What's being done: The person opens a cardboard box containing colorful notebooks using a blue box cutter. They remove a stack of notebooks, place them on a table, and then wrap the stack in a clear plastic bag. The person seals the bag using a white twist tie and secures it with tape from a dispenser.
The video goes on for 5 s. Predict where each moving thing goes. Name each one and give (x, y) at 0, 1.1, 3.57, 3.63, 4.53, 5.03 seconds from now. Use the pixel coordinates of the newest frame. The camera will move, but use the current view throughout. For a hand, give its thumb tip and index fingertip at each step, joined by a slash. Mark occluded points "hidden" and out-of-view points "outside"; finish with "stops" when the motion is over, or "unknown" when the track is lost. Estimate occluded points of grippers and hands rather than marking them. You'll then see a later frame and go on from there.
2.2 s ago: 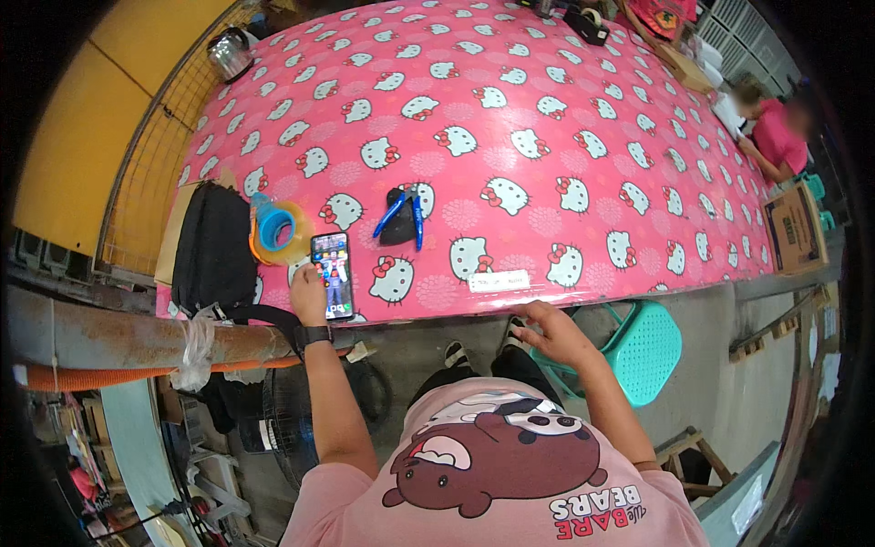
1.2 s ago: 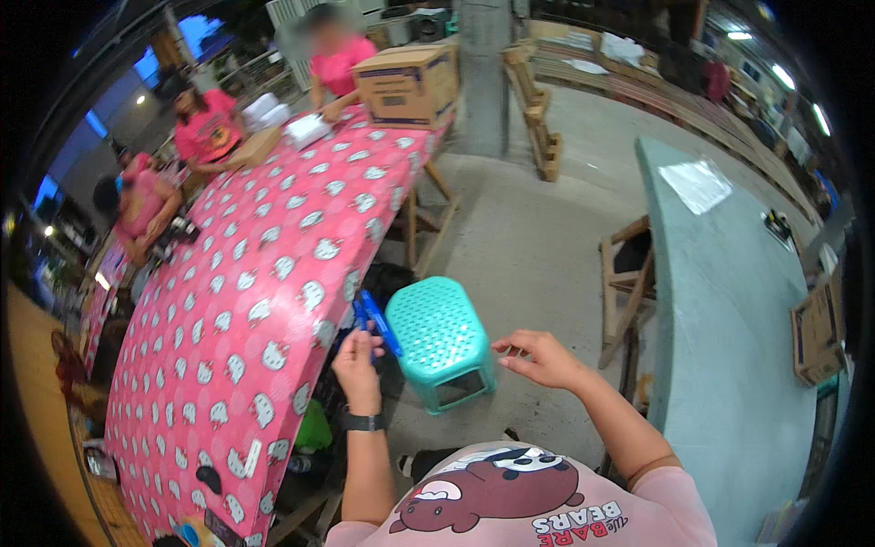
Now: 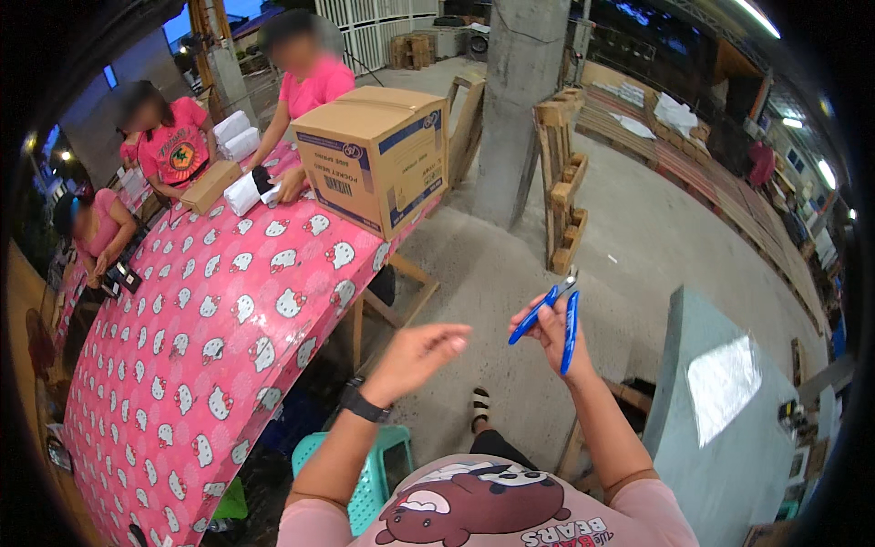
blue-handled cutters: (556, 312) (532, 155) (266, 179) (266, 186) (277, 147) (272, 130)
large cardboard box of notebooks: (372, 157) (378, 164) (245, 337) (243, 343) (284, 280) (292, 250)
left hand: (460, 346)/(465, 333) (435, 101)/(424, 111) (203, 382)/(198, 375) (212, 391)/(207, 384) (244, 329)/(244, 322) (264, 300)/(268, 290)
right hand: (546, 306)/(532, 303) (521, 139)/(518, 140) (245, 178)/(240, 179) (245, 186)/(240, 188) (260, 152)/(263, 156) (267, 142)/(269, 142)

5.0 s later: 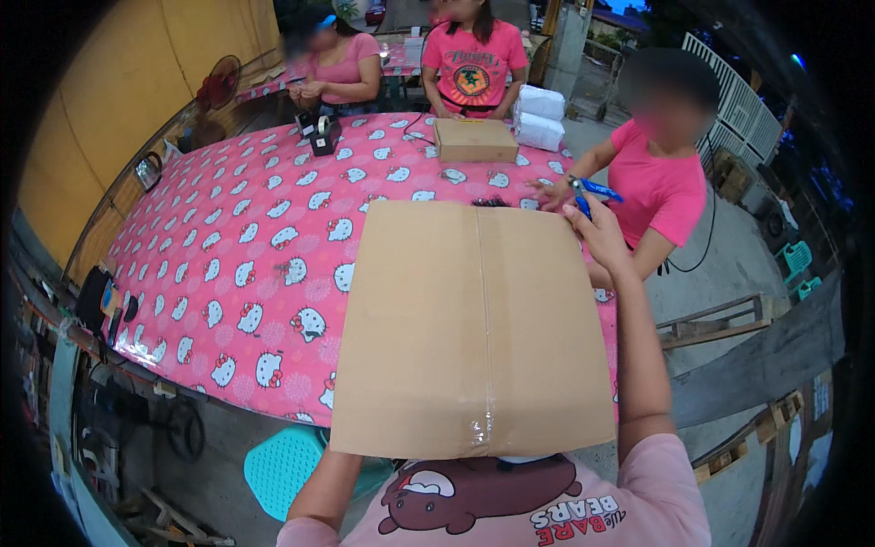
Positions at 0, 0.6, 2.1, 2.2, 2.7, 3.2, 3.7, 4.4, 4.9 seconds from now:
blue-handled cutters: (585, 193) (511, 175) (540, 293) (547, 353) (505, 517) (494, 484) (542, 475) (490, 472) (531, 493)
large cardboard box of notebooks: (476, 328) (476, 342) (455, 368) (448, 373) (456, 423) (455, 436) (459, 427) (461, 424) (462, 415)
left hand: (386, 380)/(404, 364) (374, 356)/(390, 345) (485, 299)/(494, 290) (490, 333)/(503, 321) (461, 460)/(486, 428) (431, 432)/(414, 421) (437, 433)/(417, 435) (432, 431)/(412, 438) (445, 438)/(479, 439)
right hand: (566, 212)/(568, 209) (516, 208)/(519, 200) (499, 372)/(505, 361) (502, 431)/(509, 421) (493, 534)/(505, 514) (471, 495)/(489, 476) (518, 490)/(529, 472) (487, 494)/(500, 490) (524, 517)/(532, 500)

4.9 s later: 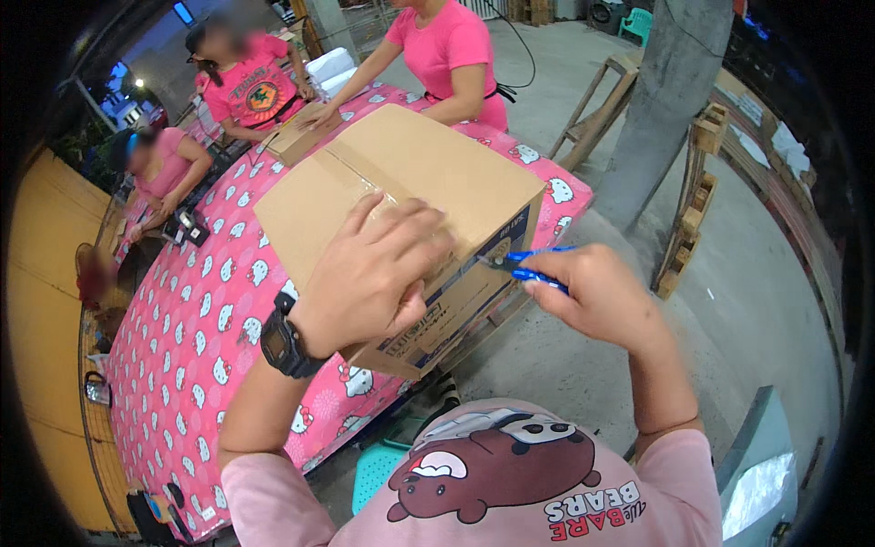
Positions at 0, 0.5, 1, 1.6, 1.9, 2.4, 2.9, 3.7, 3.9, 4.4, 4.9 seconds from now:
blue-handled cutters: (525, 265) (508, 278) (531, 254) (552, 207) (521, 197) (518, 199) (519, 198) (495, 303) (497, 289) (496, 91) (333, 96)
large cardboard box of notebooks: (403, 239) (408, 219) (419, 216) (395, 229) (341, 239) (367, 243) (384, 236) (399, 231) (393, 237) (380, 251) (357, 255)
left hand: (413, 272)/(430, 242) (439, 252)/(434, 234) (442, 241)/(438, 224) (369, 179)/(341, 192) (202, 332)/(202, 326) (362, 264)/(338, 248) (433, 219)/(457, 201) (438, 193)/(450, 183) (429, 184)/(436, 169) (381, 170)/(363, 162) (389, 161)/(377, 131)
right hand: (541, 287)/(533, 272) (509, 310)/(508, 289) (530, 287)/(530, 266) (533, 246)/(549, 214) (509, 239)/(524, 212) (504, 232)/(515, 210) (501, 222)/(515, 207) (500, 270)/(501, 300) (506, 257)/(509, 287) (499, 90)/(501, 69) (342, 105)/(347, 105)

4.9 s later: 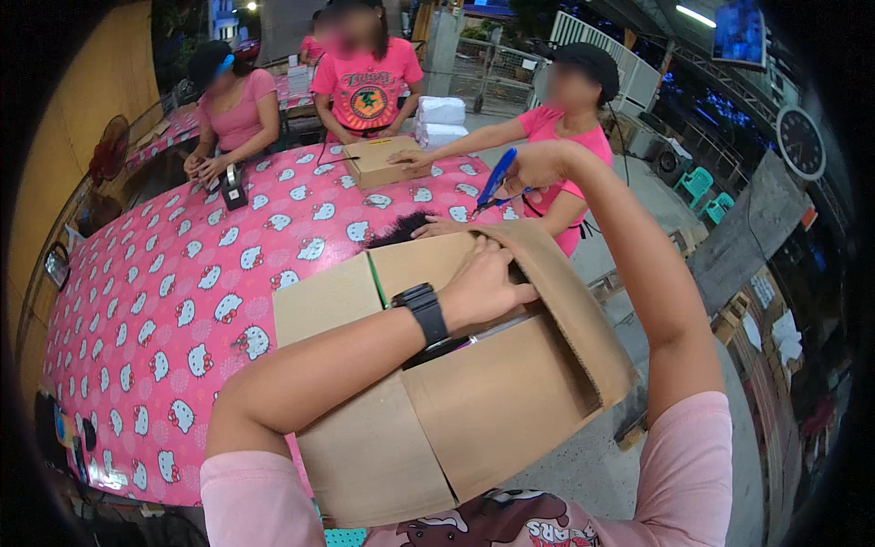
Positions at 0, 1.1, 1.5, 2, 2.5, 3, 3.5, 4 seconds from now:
blue-handled cutters: (496, 181) (557, 95) (778, 404) (671, 342) (691, 334) (618, 476) (588, 474) (585, 475)
large cardboard box of notebooks: (451, 362) (459, 368) (501, 344) (503, 345) (487, 353) (498, 376) (485, 356) (500, 360)
left hand: (534, 295)/(528, 252) (494, 226)/(490, 214) (611, 262)/(619, 211) (558, 282)/(571, 245) (419, 285)/(438, 256) (439, 313)/(461, 274) (399, 227)/(387, 216) (472, 289)/(440, 259)
right hand: (503, 199)/(501, 198) (546, 129)/(542, 117) (741, 394)/(727, 372) (642, 341)/(631, 323) (686, 322)/(668, 306) (607, 452)/(607, 442) (586, 426)/(590, 428) (572, 434)/(585, 428)

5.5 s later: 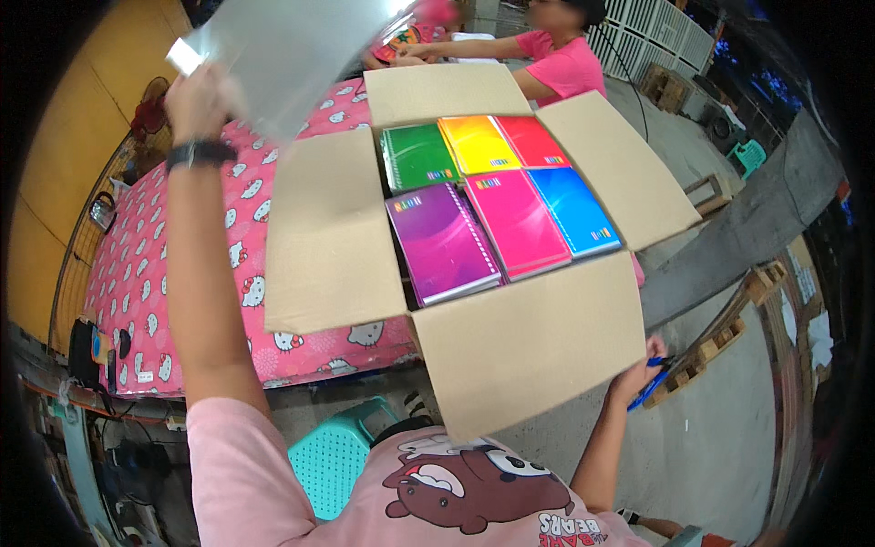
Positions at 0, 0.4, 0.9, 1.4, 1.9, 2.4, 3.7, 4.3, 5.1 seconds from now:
flat stack of clear plastic sleeves: (287, 48) (275, 304) (348, 360) (372, 343) (372, 343) hidden hidden hidden hidden
left hand: (223, 65)/(226, 62) (257, 291)/(252, 289) (310, 306)/(307, 299) (322, 307)/(315, 301) (339, 359)/(323, 356) (553, 401)/(552, 398) (699, 486)/(697, 487) outside outside
right hand: (645, 343)/(647, 340) (483, 383)/(488, 375) (372, 344)/(372, 332) (404, 387)/(399, 371) (556, 513)/(557, 503) (617, 512)/(618, 508) outside outside outside

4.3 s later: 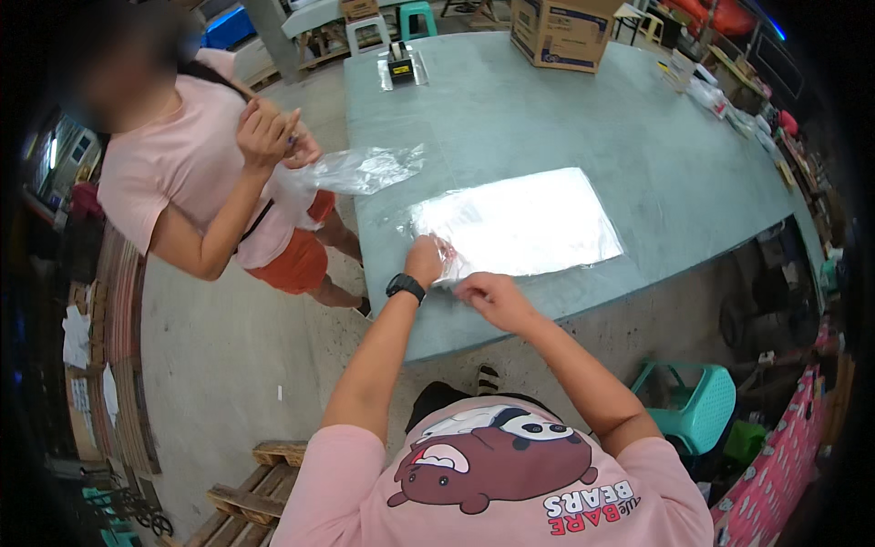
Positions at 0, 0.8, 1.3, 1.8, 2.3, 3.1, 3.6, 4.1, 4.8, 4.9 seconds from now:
pack of clear plastic bags: (513, 227) (505, 222) (504, 222) (500, 226) (517, 230) (500, 219) (444, 205) stops
single clear plastic bag: hidden hidden hidden hidden (449, 220) (515, 425) (432, 327) (388, 295) (398, 300) (395, 302)
left hand: (451, 251)/(445, 247) (435, 272)/(433, 260) (445, 250)/(447, 256) (459, 252)/(466, 251) (456, 244)/(463, 232) (424, 212)/(426, 201) (437, 313)/(447, 273) (358, 222)/(375, 227) (380, 239)/(385, 253) (375, 236)/(377, 256)
right hand: (471, 294)/(461, 289) (469, 248)/(475, 251) (477, 254)/(479, 254) (419, 275)/(417, 269) (459, 203)/(460, 208) (730, 436)/(734, 424) (473, 232)/(492, 225) (465, 246)/(473, 264) (474, 244)/(473, 249) (474, 244)/(471, 249)

